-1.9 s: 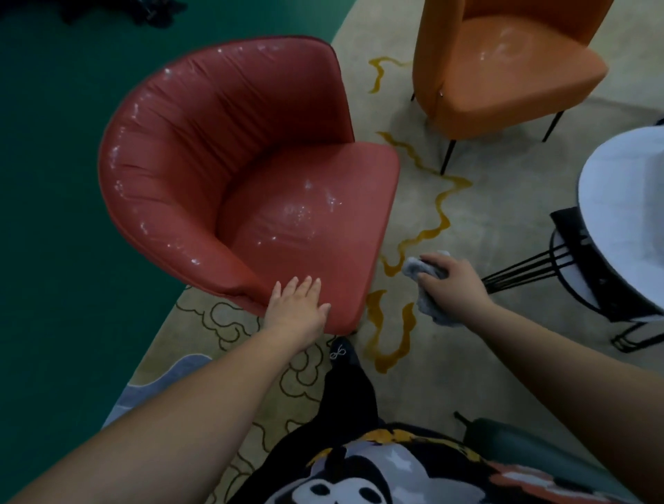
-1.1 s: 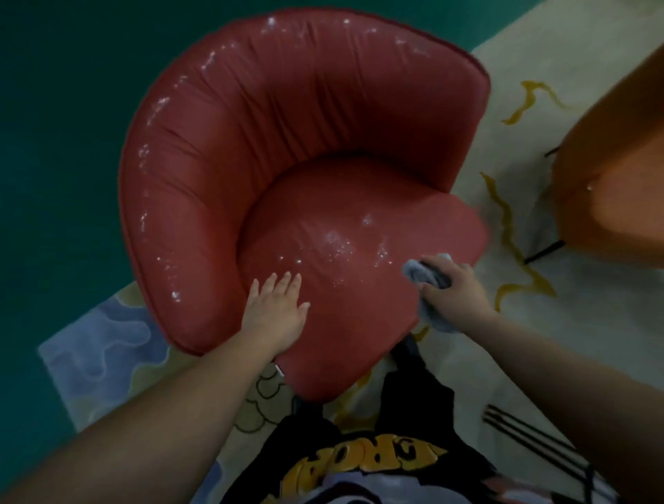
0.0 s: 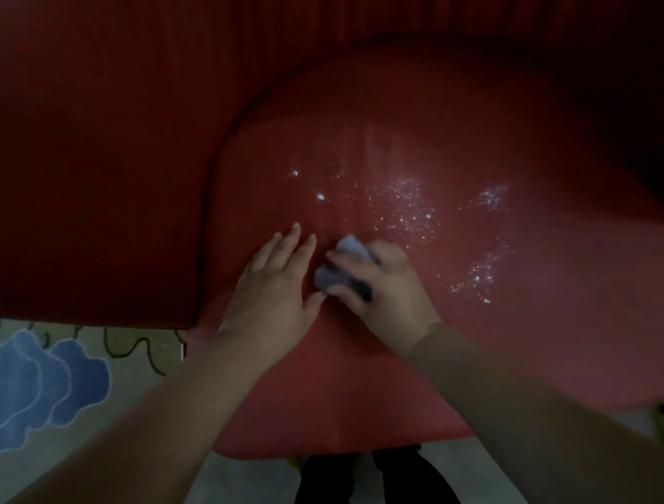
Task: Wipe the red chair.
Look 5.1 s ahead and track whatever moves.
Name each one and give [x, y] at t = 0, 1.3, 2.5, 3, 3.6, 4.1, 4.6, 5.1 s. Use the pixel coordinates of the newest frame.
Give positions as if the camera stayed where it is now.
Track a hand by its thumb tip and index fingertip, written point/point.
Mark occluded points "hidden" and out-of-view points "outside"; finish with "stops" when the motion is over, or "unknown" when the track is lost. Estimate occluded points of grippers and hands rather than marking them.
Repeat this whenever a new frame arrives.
small grey-blue cleaning cloth: [345, 268] [286, 169] [424, 141] [517, 125] [500, 158] [413, 182] [441, 241] [480, 212]
left hand: [325, 287]/[310, 226] [292, 225]/[258, 180] [369, 229]/[325, 157] [390, 229]/[355, 152] [385, 233]/[356, 156] [386, 231]/[358, 155] [396, 254]/[382, 194] [396, 270]/[384, 215]
right hand: [334, 281]/[333, 250] [279, 185]/[268, 160] [423, 150]/[415, 129] [504, 128]/[506, 104] [486, 165]/[489, 150] [411, 199]/[405, 181] [441, 254]/[427, 242] [469, 232]/[466, 209]

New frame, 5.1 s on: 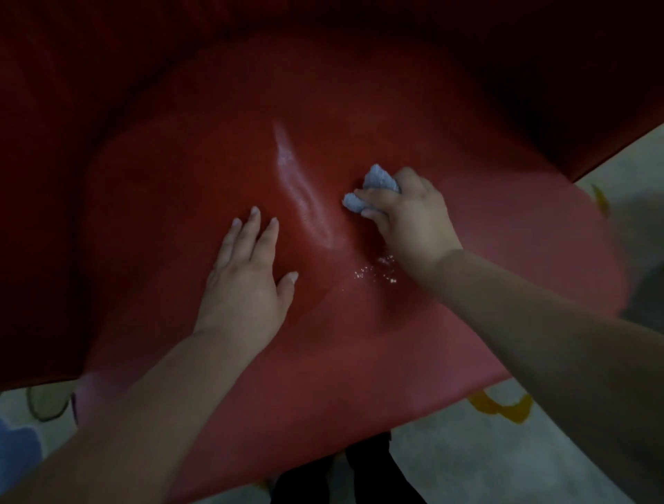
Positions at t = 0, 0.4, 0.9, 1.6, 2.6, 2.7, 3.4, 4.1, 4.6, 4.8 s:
small grey-blue cleaning cloth: [373, 190] [361, 251] [426, 203] [368, 220] hidden hidden hidden hidden hidden hidden
left hand: [294, 266]/[271, 210] [287, 290]/[269, 231] [276, 298]/[266, 238] [232, 291]/[210, 213] unknown
right hand: [367, 212]/[360, 189] [350, 268]/[351, 251] [410, 210]/[412, 190] [350, 229]/[355, 197] unknown

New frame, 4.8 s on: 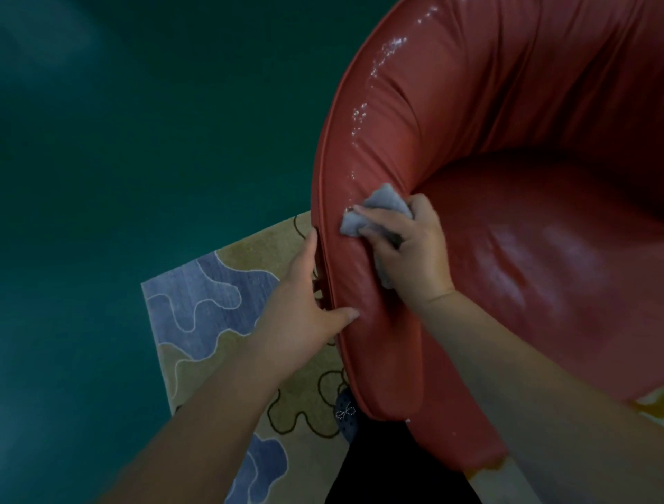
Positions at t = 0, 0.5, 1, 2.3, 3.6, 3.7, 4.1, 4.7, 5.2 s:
small grey-blue cleaning cloth: [378, 215] [378, 177] [367, 152] [402, 105] [424, 96] [395, 70] [431, 73] [455, 71] [449, 18]
left hand: [359, 311]/[318, 224] [354, 275]/[314, 189] [341, 214]/[313, 133] [340, 138]/[362, 61] [371, 60]/[398, 47] [371, 58]/[395, 44] [371, 53]/[410, 36] [388, 42]/[429, 18] outside
right hand: [364, 223]/[359, 200] [363, 188]/[358, 166] [351, 167]/[347, 141] [381, 113]/[388, 81] [416, 82]/[438, 78] [381, 68]/[402, 54] [423, 61]/[448, 57] [450, 59]/[474, 55] [438, 18]/[462, 0]

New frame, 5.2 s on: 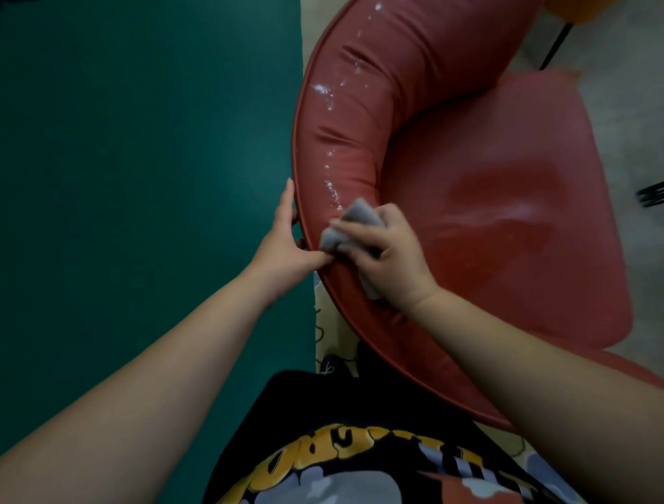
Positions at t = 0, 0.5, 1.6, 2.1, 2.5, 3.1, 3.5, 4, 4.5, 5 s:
small grey-blue cleaning cloth: [355, 231] [401, 228] [377, 161] [337, 100] [352, 76] [347, 68] [354, 68] [337, 101] [381, 83] [370, 43]
left hand: [340, 258]/[293, 179] [313, 206]/[281, 131] [306, 163]/[309, 94] [299, 126]/[322, 77] [294, 103]/[326, 64] [299, 47]/[348, 15] [298, 49]/[351, 12] [296, 50]/[345, 9] [299, 53]/[343, 11] [321, 40]/[355, 12]
right hand: [349, 240]/[343, 214] [387, 231]/[388, 205] [368, 151]/[382, 136] [325, 103]/[334, 80] [342, 74]/[351, 56] [335, 75]/[341, 54] [342, 72]/[353, 50] [326, 105]/[332, 82] [369, 77]/[384, 61] [355, 50]/[363, 35]

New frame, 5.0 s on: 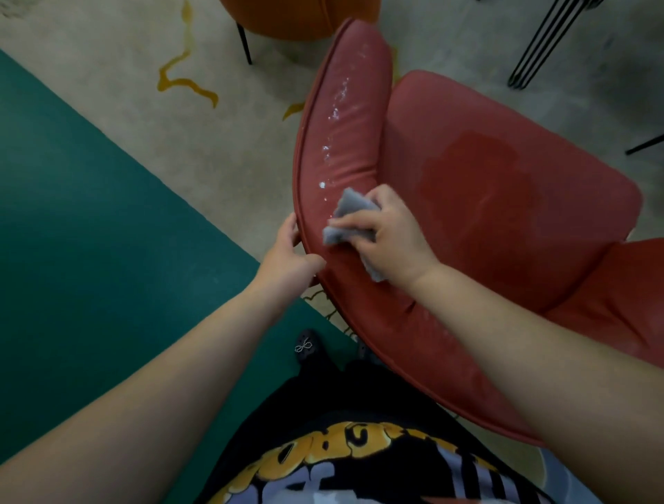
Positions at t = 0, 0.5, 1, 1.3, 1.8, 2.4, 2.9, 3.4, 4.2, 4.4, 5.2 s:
small grey-blue cleaning cloth: [352, 220] [351, 221] [364, 227] [353, 203] [375, 189] [369, 168] [326, 132] [338, 89] [359, 47] [343, 76] [381, 39]
left hand: [332, 266]/[312, 207] [325, 258]/[304, 208] [323, 236]/[298, 185] [321, 223]/[291, 165] [304, 199]/[297, 127] [304, 181]/[306, 116] [308, 184]/[302, 119] [310, 182]/[302, 118] [335, 136]/[314, 75] [337, 131]/[318, 70] [352, 112]/[326, 47]
right hand: [346, 235]/[339, 219] [330, 232]/[331, 222] [346, 239]/[347, 234] [336, 218]/[335, 203] [355, 185]/[359, 171] [350, 161]/[357, 144] [308, 139]/[309, 121] [323, 89]/[326, 77] [343, 49]/[348, 35] [326, 84]/[327, 68] [372, 27]/[377, 25]

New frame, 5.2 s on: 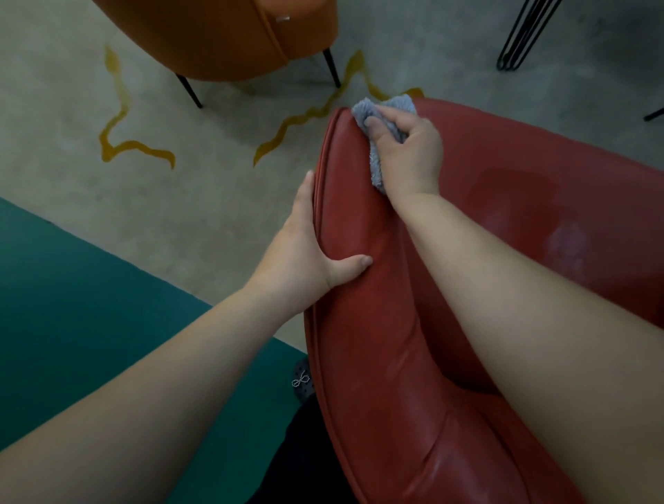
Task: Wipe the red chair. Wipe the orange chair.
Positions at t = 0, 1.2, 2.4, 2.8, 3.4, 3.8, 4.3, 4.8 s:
small grey-blue cleaning cloth: [381, 127] [305, 160] outside outside outside outside outside outside
left hand: [372, 261]/[310, 167] [114, 176]/[105, 90] outside outside outside outside outside outside
right hand: [366, 117]/[369, 106] [284, 130]/[289, 119] outside outside outside outside outside outside

